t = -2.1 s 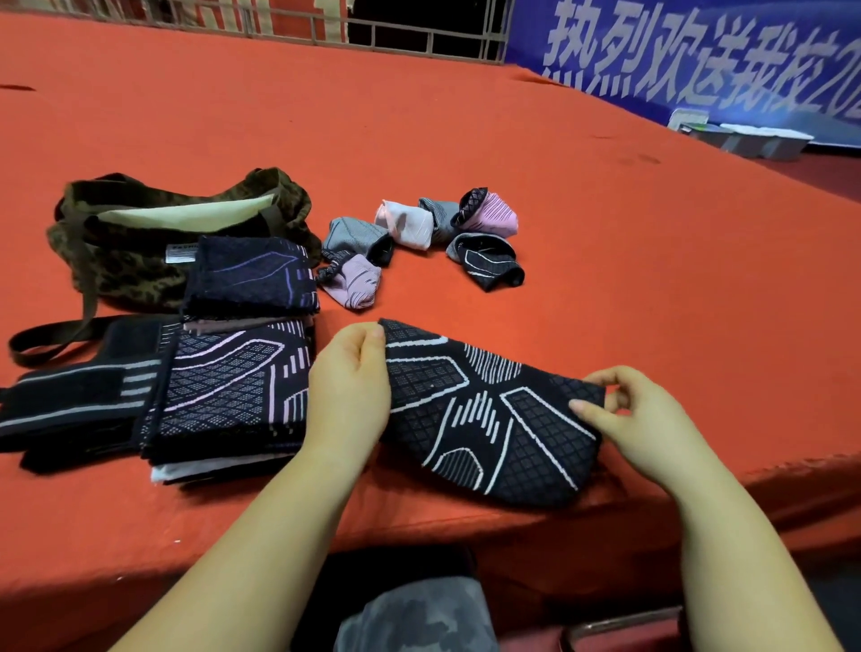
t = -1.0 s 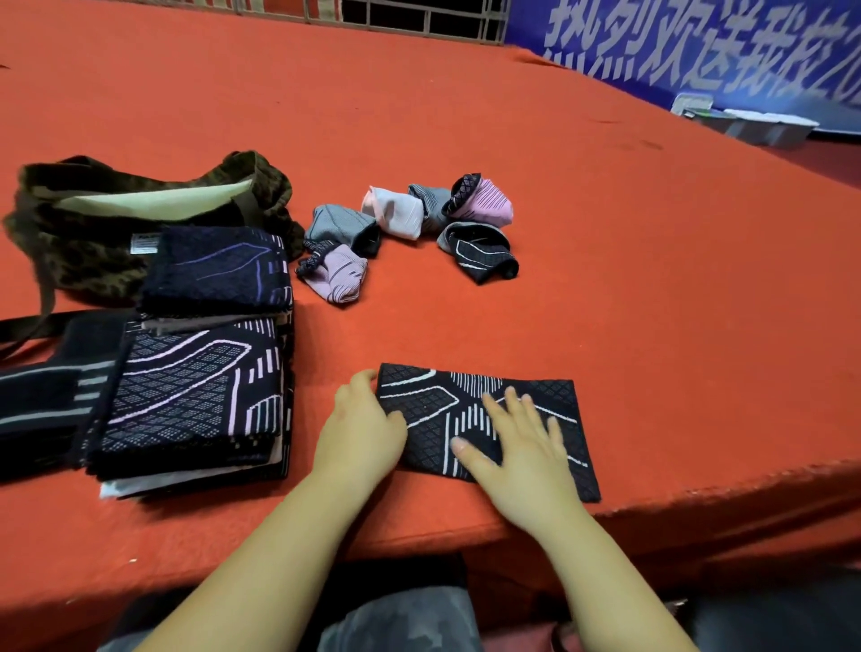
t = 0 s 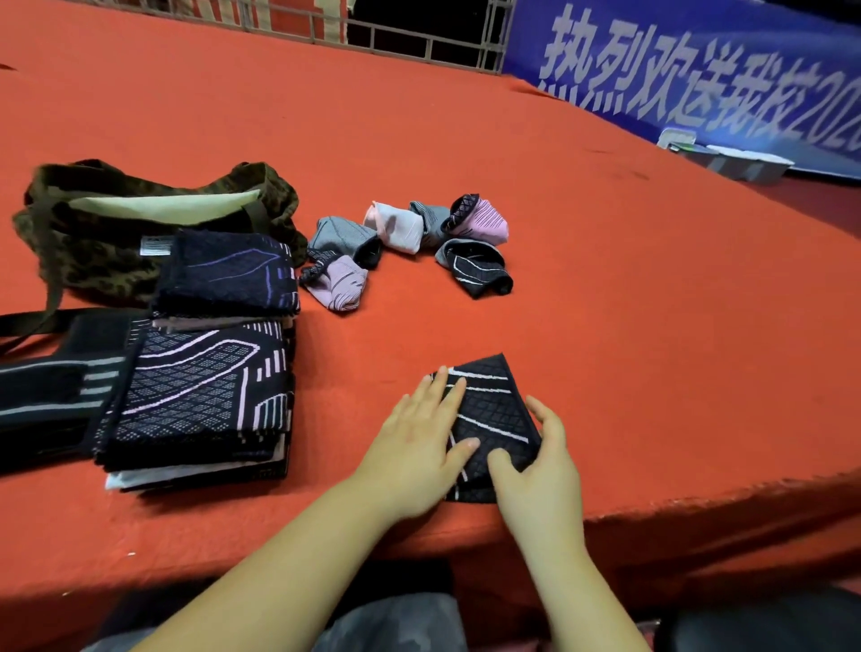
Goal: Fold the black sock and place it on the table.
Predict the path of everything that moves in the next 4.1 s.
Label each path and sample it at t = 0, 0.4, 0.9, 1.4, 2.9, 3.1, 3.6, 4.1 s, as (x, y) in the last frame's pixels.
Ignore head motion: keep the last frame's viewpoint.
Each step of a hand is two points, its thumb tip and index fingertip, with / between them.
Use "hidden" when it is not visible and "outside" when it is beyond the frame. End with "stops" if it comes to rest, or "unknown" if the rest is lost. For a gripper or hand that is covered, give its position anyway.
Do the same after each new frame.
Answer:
black sock with white line pattern: (484, 423) (481, 437) (468, 440) (477, 418) (235, 347) (227, 361) (223, 384) (221, 384)
left hand: (475, 431)/(463, 367) (466, 455)/(465, 395) (459, 436)/(430, 378) (456, 406)/(459, 393) (167, 316)/(149, 345) (150, 326)/(144, 348) (152, 344)/(130, 364) (144, 321)/(91, 376)
right hand: (494, 454)/(517, 398) (503, 463)/(516, 428) (479, 434)/(507, 392) (498, 398)/(500, 392) (249, 308)/(277, 290) (231, 323)/(268, 301) (232, 340)/(257, 333) (249, 333)/(283, 364)

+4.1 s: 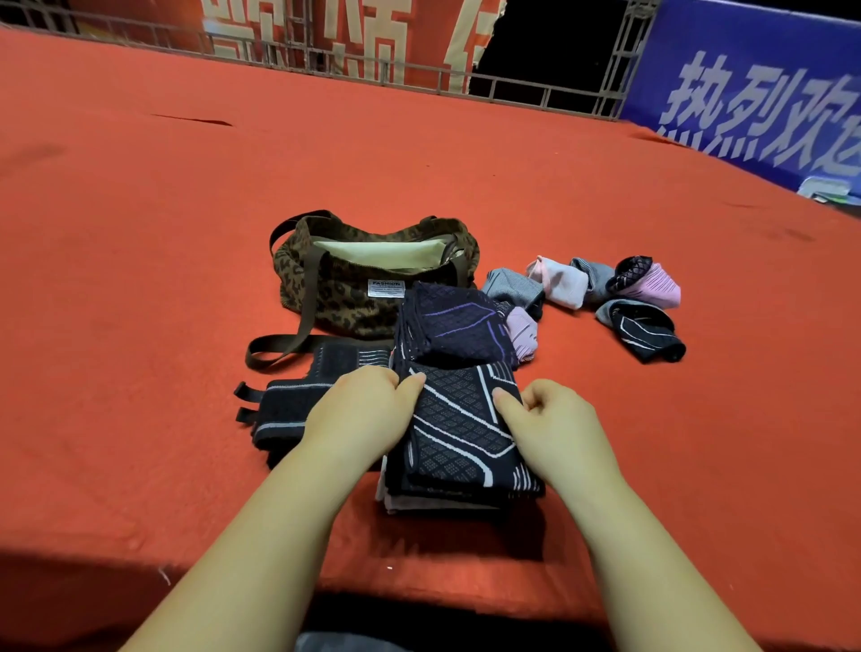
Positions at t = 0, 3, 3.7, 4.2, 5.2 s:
black sock with white line pattern: (461, 428) (443, 421) stops
black sock with white lines and grey lining: (642, 331) (650, 368) (692, 483) (715, 493) (748, 484)
left hand: (419, 366)/(390, 410) (634, 398)/(629, 395) (683, 512)/(707, 488) (713, 494)/(690, 436) (563, 410)/(586, 417)
right hand: (496, 387)/(523, 419) (657, 410)/(646, 395) (713, 487)/(702, 483) (717, 501)/(725, 493) outside

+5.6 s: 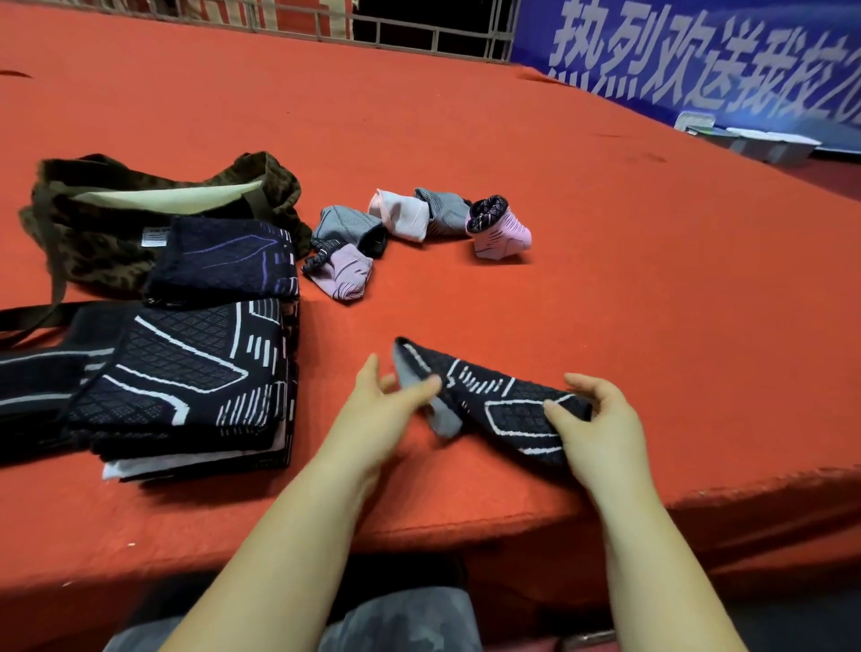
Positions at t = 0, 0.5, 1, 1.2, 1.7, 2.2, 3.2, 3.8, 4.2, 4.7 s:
black sock with white lines and grey lining: (491, 403) (475, 391) (486, 413) (491, 410) (484, 424) (522, 405) (484, 413) (493, 419) (510, 425) (492, 414)
left hand: (436, 378)/(390, 353) (452, 393)/(445, 388) (442, 365)/(427, 363) (454, 394)/(421, 392) (435, 382)/(422, 391) (388, 363)/(403, 371) (442, 424)/(392, 423) (384, 389)/(404, 386) (396, 350)/(351, 306) (445, 438)/(395, 346)
right hand: (546, 405)/(559, 376) (513, 406)/(505, 392) (520, 372)/(512, 370) (506, 378)/(493, 371) (498, 393)/(483, 388) (596, 366)/(592, 372) (499, 459)/(496, 431) (579, 435)/(586, 440) (620, 370)/(623, 380) (552, 383)/(589, 340)

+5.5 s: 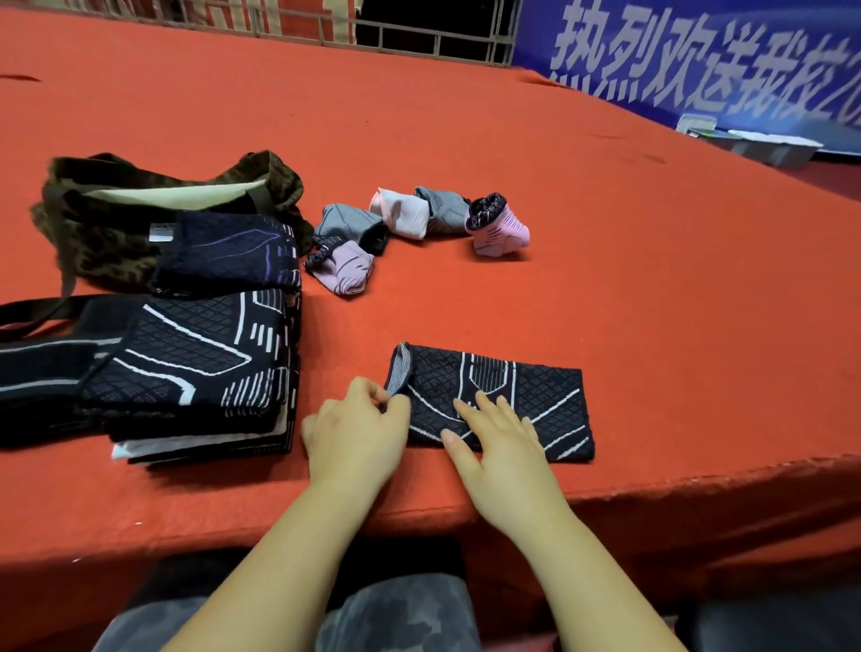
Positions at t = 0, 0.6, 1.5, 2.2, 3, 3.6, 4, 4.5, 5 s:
black sock with white lines and grey lining: (491, 401) (478, 400) (485, 398) (487, 393) (487, 382) (495, 367) (469, 424) stops
left hand: (390, 389)/(385, 394) (391, 342)/(397, 336) (460, 391)/(452, 351) (401, 350)/(400, 325) (414, 337)/(404, 307) (400, 303)/(407, 314) (386, 386)/(360, 351) (439, 420)/(413, 367) (383, 414)/(368, 371)
right hand: (444, 426)/(452, 386) (450, 384)/(447, 349) (469, 405)/(486, 362) (569, 382)/(575, 394) (554, 359)/(560, 365) (595, 341)/(604, 360) (549, 398)/(571, 383) (467, 430)/(499, 379) (377, 473)/(414, 388)

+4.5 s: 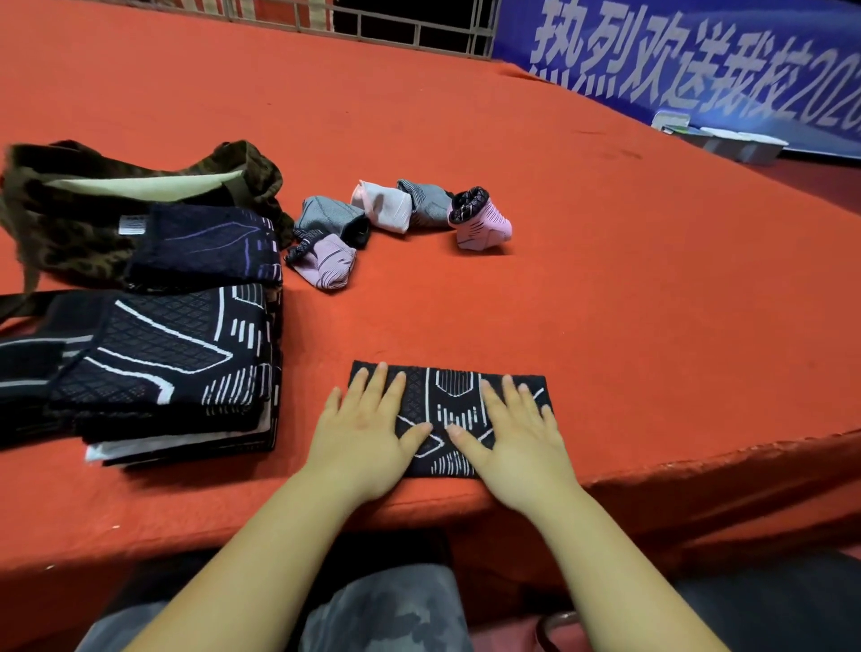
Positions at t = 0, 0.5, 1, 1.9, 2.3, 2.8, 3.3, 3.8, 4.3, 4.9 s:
black sock with white lines and grey lining: (449, 421) (454, 419) (484, 404) (516, 421) (503, 418) (473, 388) (293, 231) (173, 183) (188, 237) (190, 251)
left hand: (425, 413)/(398, 361) (368, 409)/(353, 366) (438, 374)/(417, 336) (525, 429)/(518, 374) (492, 398)/(467, 342) (483, 360)/(470, 336) (293, 193)/(302, 210) (165, 165)/(171, 203) (174, 229)/(134, 226) (202, 258)/(199, 223)
right hand: (453, 422)/(483, 372) (363, 468)/(400, 382) (452, 418)/(472, 372) (544, 427)/(558, 409) (521, 416)/(542, 426) (480, 345)/(479, 319) (356, 247)/(335, 260) (241, 181)/(254, 196) (237, 232)/(268, 233) (205, 249)/(214, 217)

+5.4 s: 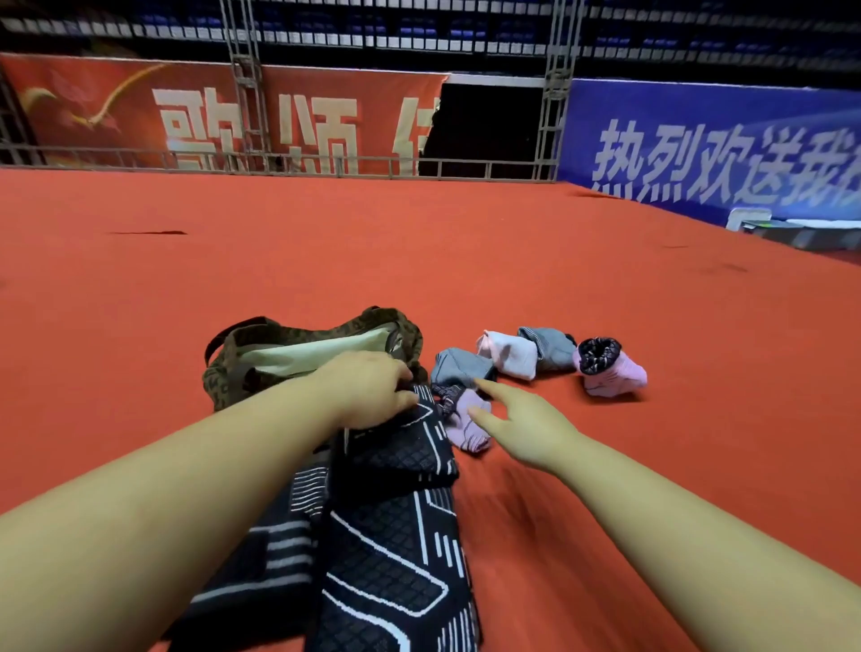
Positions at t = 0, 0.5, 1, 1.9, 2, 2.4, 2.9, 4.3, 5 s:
black sock with lilac pattern and lining: (464, 418) (465, 416) (462, 415) (583, 458) (594, 462) (609, 532) (629, 651) (627, 610) outside
left hand: (423, 393)/(413, 376) (454, 392)/(433, 395) (455, 396)/(440, 401) (595, 426)/(593, 422) (611, 442)/(612, 435) (577, 496)/(577, 442) (602, 576)/(636, 565) (502, 532)/(519, 502) (607, 535)/(643, 563)
right hand: (462, 408)/(470, 377) (465, 419)/(474, 394) (476, 403)/(479, 403) (586, 391)/(565, 404) (586, 398)/(568, 409) (609, 463)/(606, 479) (615, 537)/(625, 537) (729, 517)/(730, 532) (702, 576)/(713, 550)

